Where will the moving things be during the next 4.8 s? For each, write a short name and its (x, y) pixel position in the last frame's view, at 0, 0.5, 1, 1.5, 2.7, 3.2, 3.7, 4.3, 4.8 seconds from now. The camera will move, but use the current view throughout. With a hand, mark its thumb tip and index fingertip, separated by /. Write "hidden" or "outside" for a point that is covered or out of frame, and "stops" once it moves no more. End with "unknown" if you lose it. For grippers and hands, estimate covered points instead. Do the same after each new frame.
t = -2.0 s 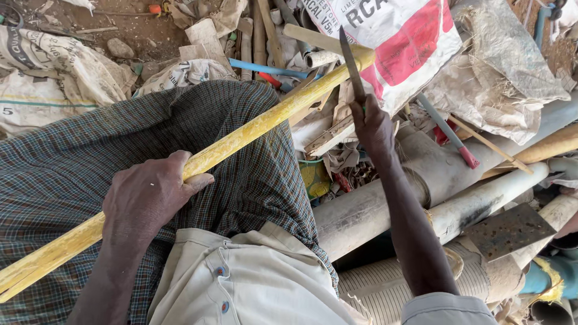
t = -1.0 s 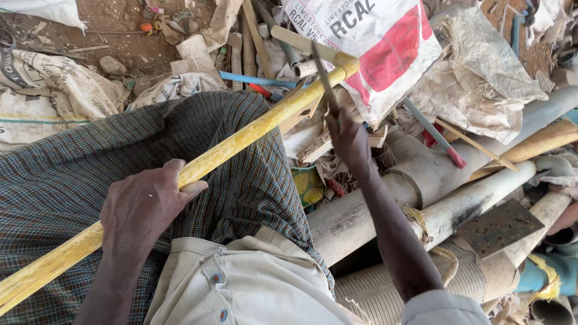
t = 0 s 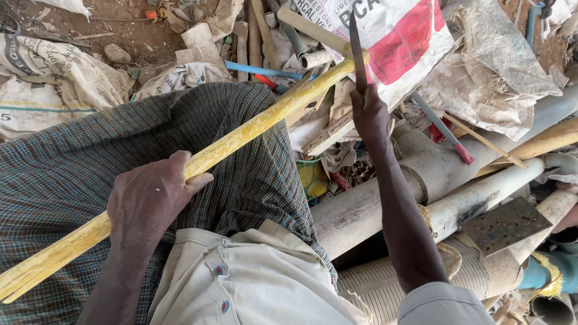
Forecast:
knife with green handle: (359, 69) (358, 74) (295, 112) (291, 120) (302, 113) (340, 83) (361, 80) (361, 68) (364, 71)
left hand: (207, 184)/(181, 157) (208, 187)/(180, 163) (207, 182)/(177, 170) (205, 183)/(182, 161) (208, 182)/(185, 163) (207, 180)/(184, 169) (204, 180)/(183, 163) (208, 180)/(186, 162) (207, 180)/(188, 163)
right hand: (349, 87)/(359, 88) (345, 97)/(348, 99) (306, 130)/(313, 133) (299, 141)/(306, 141) (312, 130)/(317, 133) (342, 107)/(341, 113) (357, 99)/(358, 107) (362, 84)/(368, 92) (363, 87)/(366, 97)

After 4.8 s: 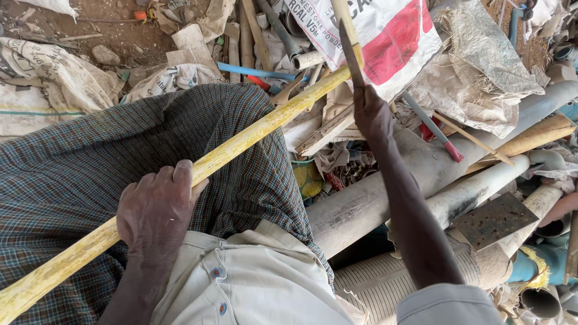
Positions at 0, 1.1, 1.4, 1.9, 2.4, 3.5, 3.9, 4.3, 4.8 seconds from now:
knife with green handle: (355, 70) (307, 108) (349, 70) (358, 70) (355, 74) (334, 89) (299, 99) (351, 62) (351, 61)
right hand: (355, 86)/(357, 95) (322, 121)/(327, 127) (351, 91)/(355, 99) (356, 86)/(359, 98) (355, 93)/(353, 105) (334, 109)/(333, 111) (307, 122)/(312, 131) (350, 84)/(345, 96) (350, 82)/(345, 94)

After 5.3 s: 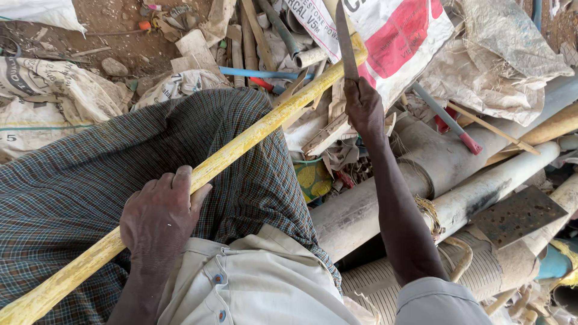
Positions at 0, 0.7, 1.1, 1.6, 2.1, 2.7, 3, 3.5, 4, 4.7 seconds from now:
knife with green handle: (349, 60) (348, 59) (344, 58) (306, 92) (277, 119) (280, 112) (360, 60) (350, 64) (327, 74) (351, 61)
right hand: (347, 78)/(344, 91) (349, 86)/(344, 98) (347, 85)/(345, 99) (317, 118)/(315, 103) (293, 130)/(299, 140) (291, 131)/(300, 135) (353, 83)/(350, 92) (350, 84)/(349, 98) (334, 95)/(338, 107) (348, 75)/(352, 87)

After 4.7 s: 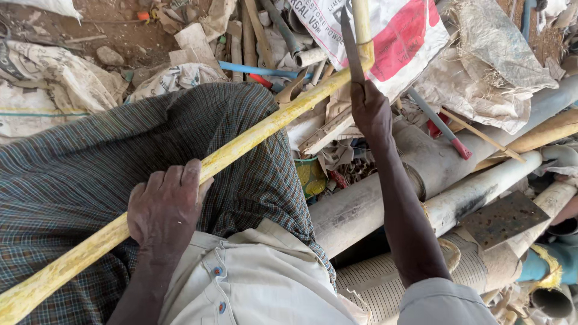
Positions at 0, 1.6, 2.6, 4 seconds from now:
long yellow pipe with elbow joint: (210, 166) (216, 166) (222, 171) (212, 159)
knife with green handle: (354, 62) (343, 79) (336, 68) (307, 78)
left hand: (208, 185)/(189, 167) (225, 180)/(205, 160) (240, 160)/(230, 162) outside
right hand: (351, 76)/(354, 88) (351, 104)/(341, 108) (333, 90)/(334, 100) (312, 106)/(318, 108)

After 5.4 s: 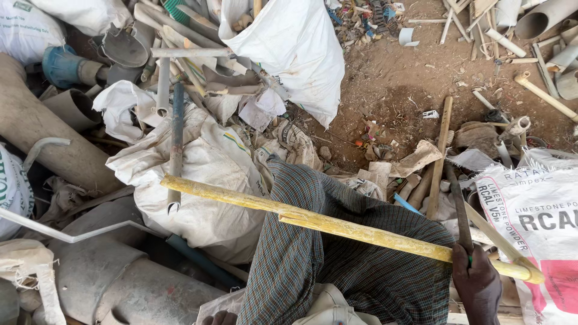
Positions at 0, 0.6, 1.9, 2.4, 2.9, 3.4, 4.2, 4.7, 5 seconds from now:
long yellow pipe with elbow joint: (366, 233) (343, 230) (388, 252) (386, 251) (386, 252) (391, 251) (389, 258) (395, 254) (398, 257)
knife with green handle: (463, 224) (456, 238) (520, 306) (472, 285) (506, 292) (535, 291) (503, 299) (542, 297) (534, 298)
left hand: (239, 322)/(236, 313) (326, 257)/(324, 241) (370, 255)/(367, 239) (369, 250)/(363, 237) (372, 252)/(367, 240) (372, 254)/(369, 240) (374, 257)/(374, 243) stops
right hand: (456, 247)/(462, 251) (451, 251)/(459, 253) (515, 324)/(514, 316) (473, 305)/(468, 313) (502, 309)/(501, 319) (513, 312)/(511, 324) (517, 314)/(521, 324) (522, 312)/(524, 324) (521, 310)/(524, 322)

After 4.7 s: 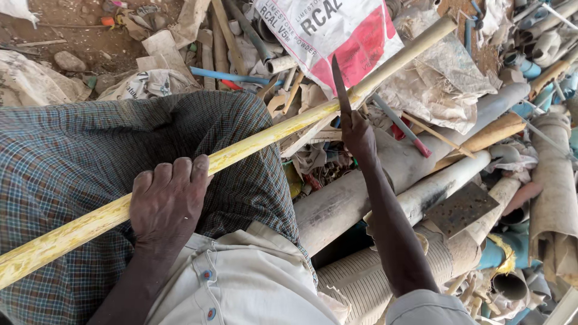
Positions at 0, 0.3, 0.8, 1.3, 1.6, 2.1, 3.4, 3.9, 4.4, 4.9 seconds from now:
knife with green handle: (344, 101) (340, 106) (338, 108) (329, 112) (327, 116) (339, 100) (333, 113) (344, 107) (342, 96) (325, 108)

